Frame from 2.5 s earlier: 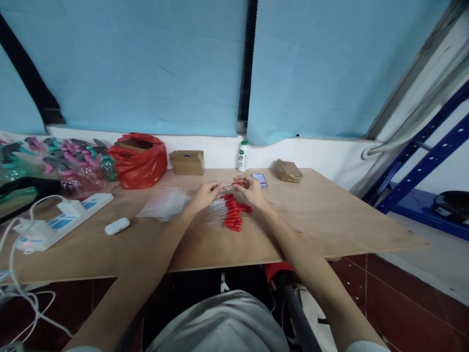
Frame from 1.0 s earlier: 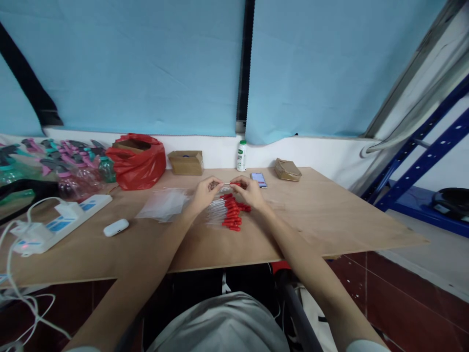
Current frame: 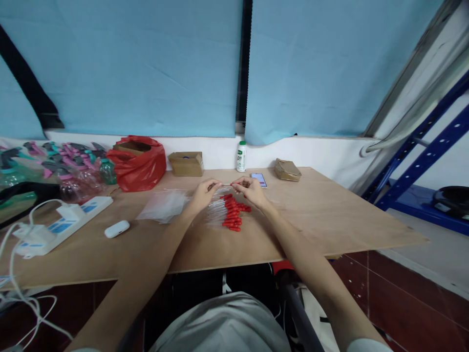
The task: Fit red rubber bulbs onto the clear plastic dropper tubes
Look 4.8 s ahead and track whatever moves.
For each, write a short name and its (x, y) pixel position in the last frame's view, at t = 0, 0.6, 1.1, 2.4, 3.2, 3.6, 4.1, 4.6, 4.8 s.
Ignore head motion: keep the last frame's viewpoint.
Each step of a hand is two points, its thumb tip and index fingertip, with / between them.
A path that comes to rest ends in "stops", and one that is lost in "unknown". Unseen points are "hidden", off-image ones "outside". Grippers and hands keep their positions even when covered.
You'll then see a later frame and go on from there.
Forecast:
red rubber bulb: (237, 185) (236, 186) (236, 187) (231, 187) stops
left hand: (221, 184)/(222, 186) (222, 185)/(223, 189) (223, 186)/(224, 189) (205, 175)/(210, 184) stops

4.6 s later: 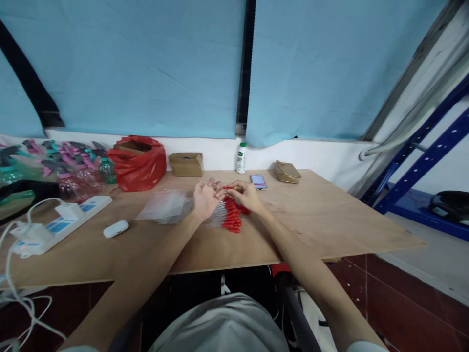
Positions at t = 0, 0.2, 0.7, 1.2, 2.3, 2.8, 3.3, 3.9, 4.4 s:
left hand: (205, 179)/(210, 187) (204, 179)/(209, 188) (205, 180)/(209, 189) (209, 183)/(213, 188) (221, 193)/(223, 197) (219, 190)/(221, 195) (215, 196)/(219, 195) stops
right hand: (227, 191)/(227, 189) (226, 193)/(225, 189) (227, 192)/(226, 192) (230, 190)/(229, 188) (237, 186)/(236, 194) (238, 184)/(235, 192) (251, 190)/(247, 189) (246, 195)/(247, 195) (248, 194)/(248, 194)

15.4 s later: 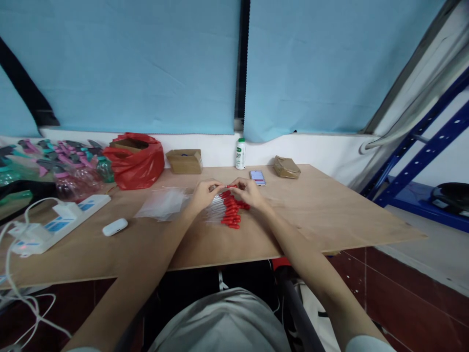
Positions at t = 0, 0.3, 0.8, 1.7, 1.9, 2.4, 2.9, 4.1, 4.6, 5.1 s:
left hand: (224, 186)/(225, 187) (226, 188)/(226, 189) (226, 189)/(228, 189) (205, 172)/(216, 177) (201, 173)/(207, 182) (204, 176)/(207, 184) (204, 176)/(208, 184) (206, 177)/(210, 185) (203, 178)/(209, 182) (200, 177)/(209, 180)

